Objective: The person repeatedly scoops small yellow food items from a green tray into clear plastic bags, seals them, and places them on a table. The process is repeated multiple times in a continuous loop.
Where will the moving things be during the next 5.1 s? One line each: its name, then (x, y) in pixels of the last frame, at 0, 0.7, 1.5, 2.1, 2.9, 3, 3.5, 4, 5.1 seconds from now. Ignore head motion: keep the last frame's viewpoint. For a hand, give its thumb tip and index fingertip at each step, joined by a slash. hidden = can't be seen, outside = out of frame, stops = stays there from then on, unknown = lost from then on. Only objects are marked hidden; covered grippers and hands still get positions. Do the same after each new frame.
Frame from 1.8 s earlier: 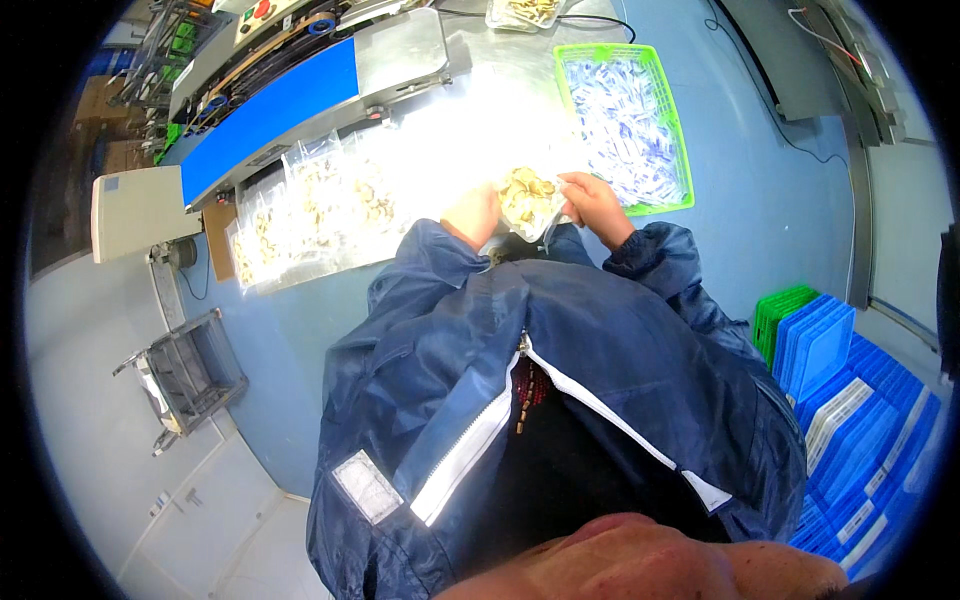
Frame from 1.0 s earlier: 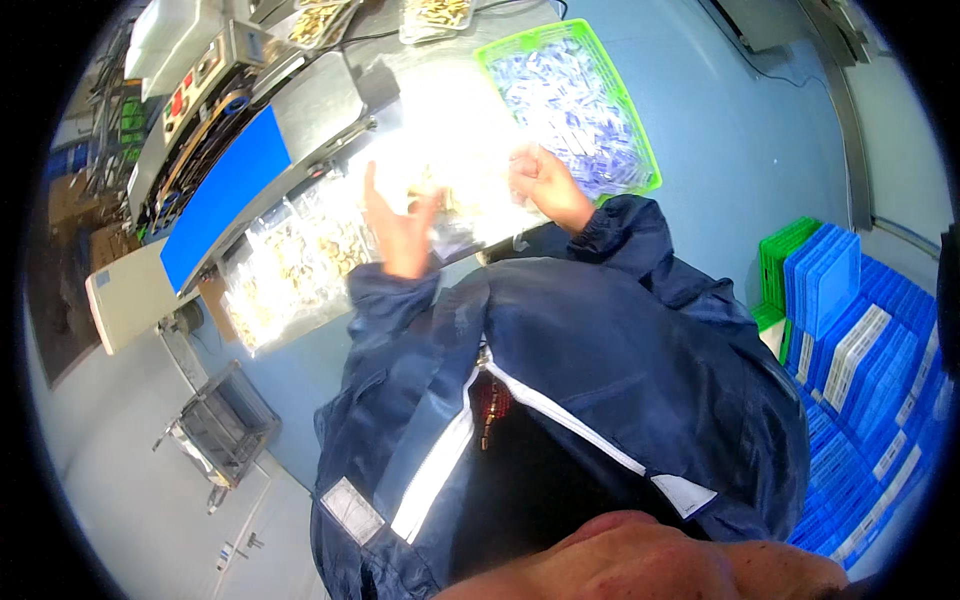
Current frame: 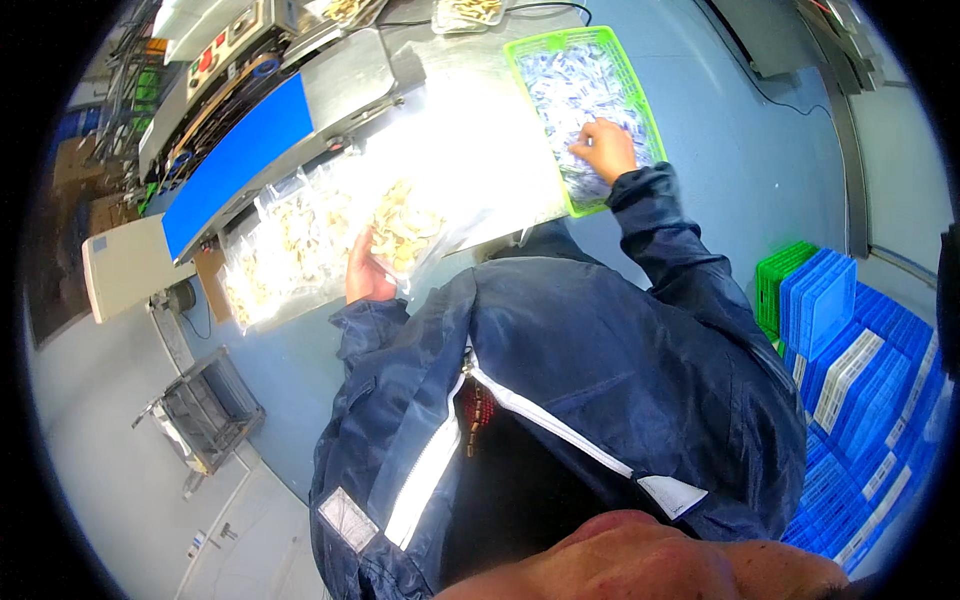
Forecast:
clear tray of yellow slices: (402, 228) (363, 195) (417, 210) (437, 231) (435, 219) (435, 218) (433, 207) stops
clear plastic bag: (408, 225) (369, 191) (429, 208) (437, 227) (436, 217) (436, 216) (435, 207) stops
clear tray of yellow slices: (473, 11) (473, 11) (473, 11) (473, 11) (473, 11) (473, 11) (473, 11) outside (509, 128)
clear plastic bag: hidden hidden hidden (463, 132) (464, 70) (463, 73) (445, 129) (427, 124) (459, 125)
small white desiccant sachet: (574, 147) (596, 106) hidden hidden hidden hidden hidden hidden hidden
left hand: (365, 229)/(383, 213) (325, 210)/(350, 190) (386, 233)/(399, 204) (422, 257)/(423, 252) (469, 103)/(467, 97) (468, 105)/(463, 102) (415, 152)/(413, 141) (419, 141)/(415, 133) (468, 149)/(462, 145)
right hand: (576, 147)/(585, 141) (597, 115)/(591, 101) (450, 168)/(438, 161) (467, 106)/(476, 106) (480, 84)/(486, 84) (476, 92)/(484, 92) (514, 12)/(528, 17) outside (549, 111)/(550, 110)

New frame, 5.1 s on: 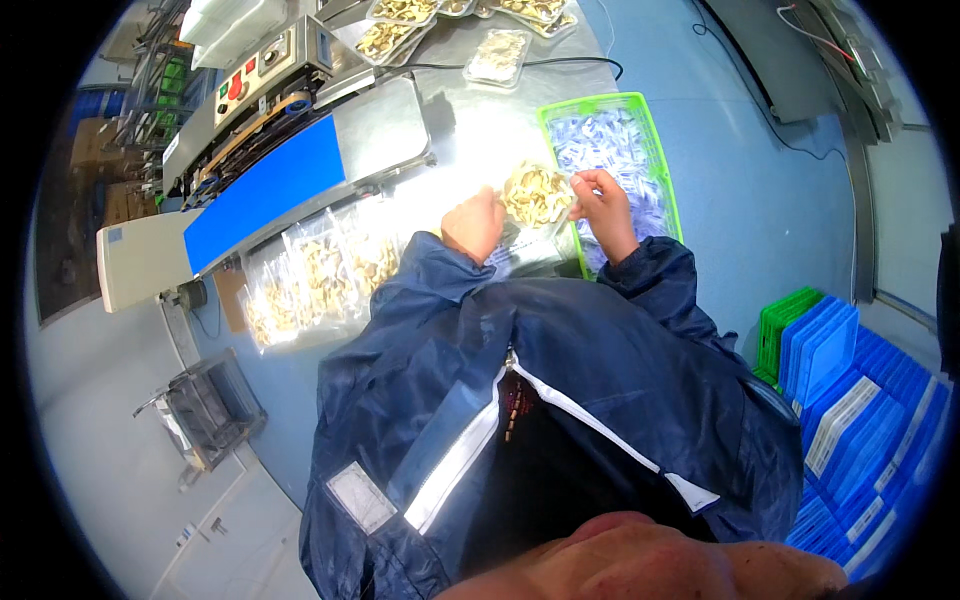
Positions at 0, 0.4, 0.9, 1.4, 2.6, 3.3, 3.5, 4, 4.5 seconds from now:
clear tray of yellow slices: (535, 196) (509, 188) (490, 188) (504, 154) (461, 187) (483, 194) (472, 191) (372, 187) (212, 340)
clear plastic bag: (487, 187) (501, 180) (504, 185) (562, 151) (477, 181) (497, 184) (482, 180) (355, 189) (154, 385)
small white desiccant sachet: hidden hidden hidden hidden (616, 178) (577, 135) (547, 142) hidden hidden
left hand: (494, 212)/(489, 207) (531, 208)/(532, 196) (554, 232)/(560, 225) (438, 159)/(449, 145) (413, 196)/(417, 185) (423, 204)/(443, 187) (416, 212)/(436, 188) (371, 226)/(385, 190) (284, 215)/(304, 203)
right hand: (575, 184)/(576, 181) (560, 197)/(558, 180) (550, 197)/(539, 188) (615, 153)/(597, 146) (624, 186)/(620, 179) (584, 144)/(578, 116) (547, 158)/(558, 134) (442, 192)/(431, 142) (355, 195)/(354, 190)

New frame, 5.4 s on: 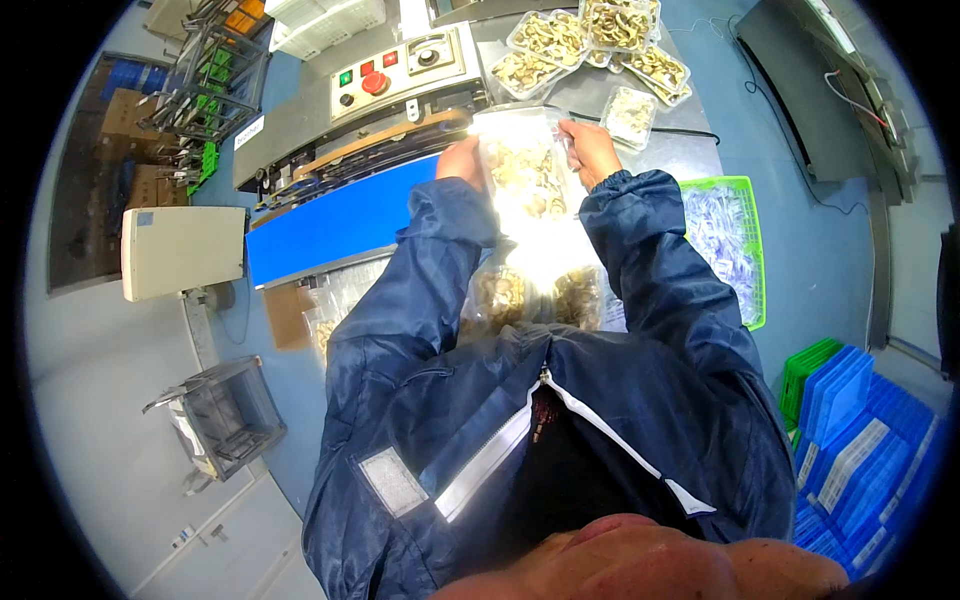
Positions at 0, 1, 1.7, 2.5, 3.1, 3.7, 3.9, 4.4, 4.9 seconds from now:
clear tray of yellow slices: (578, 294) (578, 294) (598, 294) (521, 169) (472, 187) (404, 212) stops
clear plastic bag: (578, 291) (578, 291) (598, 290) (522, 162) (473, 183) (404, 212) stops
clear tray of yellow slices: (526, 172) (422, 228) (422, 228) (422, 228) (422, 228) (422, 228) (422, 228) hidden hidden
clear plastic bag: (525, 165) (422, 228) (422, 228) (422, 228) (422, 228) (422, 228) (422, 228) hidden hidden
bagged tray of yellow slices: hidden hidden hidden hidden hidden (504, 304) (511, 298) (533, 201) (517, 170)
left hand: (474, 133)/(485, 132) (489, 239)/(498, 232) (565, 252)/(569, 248) (474, 136)/(480, 136) (417, 158)/(396, 149) (476, 293)/(462, 270) (477, 284)/(461, 259) (481, 149)/(491, 153) (458, 139)/(464, 139)
right hand: (562, 121)/(558, 131) (555, 167)/(555, 176) (638, 257)/(628, 260) (562, 117)/(561, 128) (498, 128)/(501, 137) (527, 262)/(528, 270) (552, 279)/(547, 277) (579, 139)/(572, 149) (549, 116)/(547, 126)

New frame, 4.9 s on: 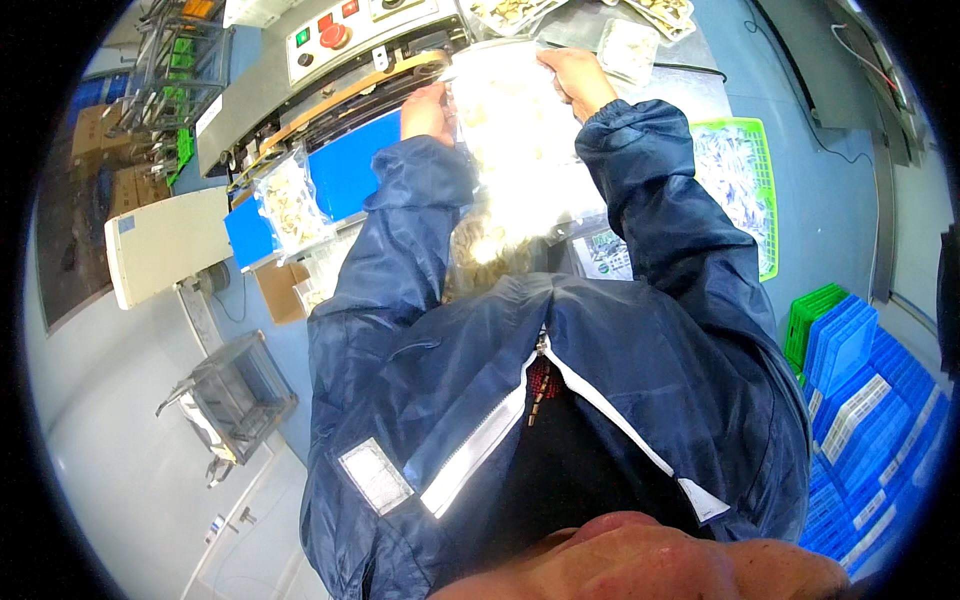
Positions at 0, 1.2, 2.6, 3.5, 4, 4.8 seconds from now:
bagged tray of yellow slices: (507, 112) (373, 161) (373, 161) (373, 161) hidden hidden
bagged tray of yellow slices: hidden (494, 265) (465, 134) (234, 252) stops
bagged tray of yellow slices: hidden hidden hidden (468, 262) (503, 203) (502, 110)
left hand: (437, 84)/(444, 83) (456, 249)/(444, 230) (404, 98)/(417, 91) (413, 269)/(384, 264) (421, 187)/(433, 180) (435, 85)/(440, 84)
right hand: (540, 51)/(538, 62) (540, 234)/(537, 233) (495, 65)/(495, 77) (455, 244)/(458, 246) (529, 145)/(521, 152) (537, 59)/(536, 73)

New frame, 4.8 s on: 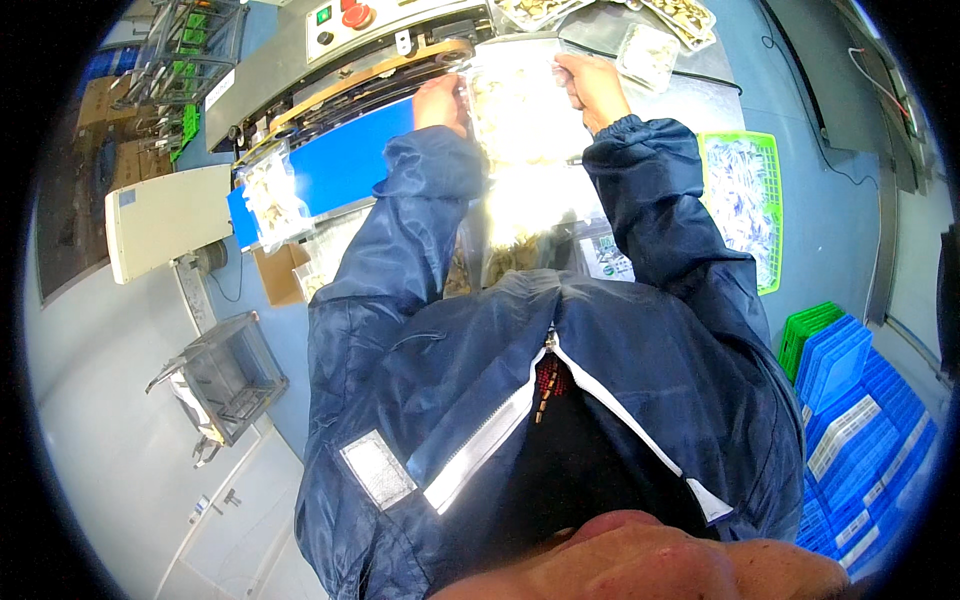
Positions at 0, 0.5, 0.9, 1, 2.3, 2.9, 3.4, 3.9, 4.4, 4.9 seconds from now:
bagged tray of yellow slices: (518, 105) (460, 125) (395, 138) (395, 138) (395, 138) (395, 138) (395, 138) hidden hidden hidden
bagged tray of yellow slices: (518, 247) (518, 247) (517, 248) (518, 246) (500, 115) (298, 234) stops
bagged tray of yellow slices: hidden hidden hidden hidden (456, 262) (456, 262) (466, 270) (507, 215) (554, 112) (502, 116)
left hand: (452, 74)/(458, 73) (386, 106)/(370, 97) (489, 235)/(478, 218) (492, 230)/(481, 217) (444, 76)/(453, 74) (369, 260)/(370, 248) (447, 283)/(432, 266) (457, 166)/(467, 155) (497, 65)/(506, 65) (435, 79)/(438, 75)
right hand: (558, 56)/(557, 69) (504, 70)/(506, 79) (544, 223)/(553, 228) (543, 219)/(544, 226) (539, 53)/(537, 66) (480, 205)/(479, 202) (486, 232)/(481, 229) (557, 150)/(551, 155) (601, 59)/(595, 64) (534, 55)/(537, 72)

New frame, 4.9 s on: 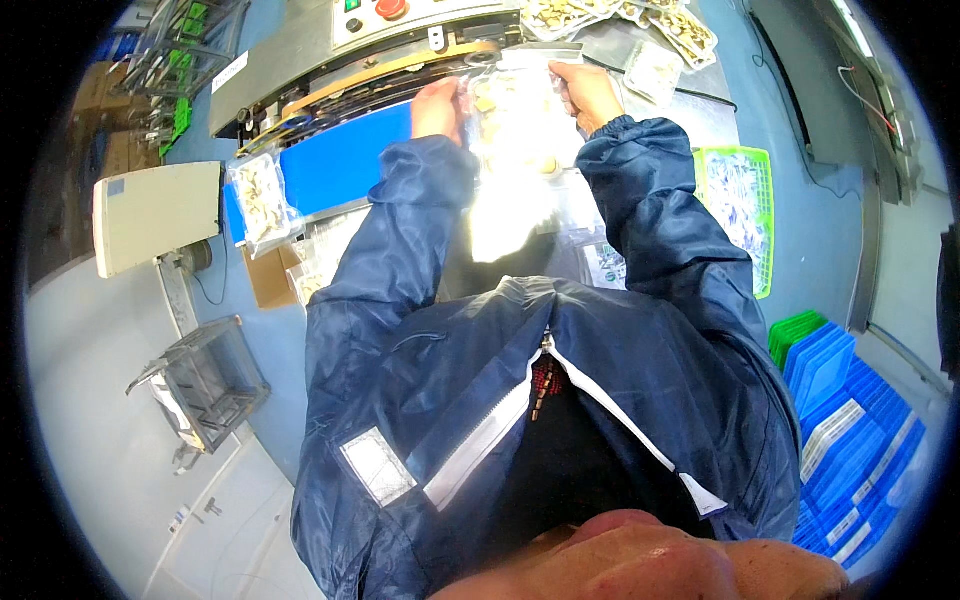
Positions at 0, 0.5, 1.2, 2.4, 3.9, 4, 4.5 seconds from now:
bagged tray of yellow slices: (518, 120) (446, 125) (446, 125) (446, 125) hidden hidden hidden
bagged tray of yellow slices: hidden (403, 289) (482, 277) (569, 113) (320, 205) stops
bagged tray of yellow slices: hidden (340, 291) (340, 291) hidden (475, 263) (478, 263) (504, 253)
left hand: (453, 79)/(455, 76) (408, 282)/(390, 264) (444, 255)/(446, 240) (493, 71)/(500, 72) (453, 250)/(420, 244) (459, 248)/(427, 241) (482, 228)/(485, 223)
right hand: (552, 64)/(553, 80) (504, 145)/(500, 152) (506, 228)/(506, 231) (597, 71)/(591, 80) (490, 240)/(489, 230) (493, 236)/(492, 229) (531, 227)/(532, 227)

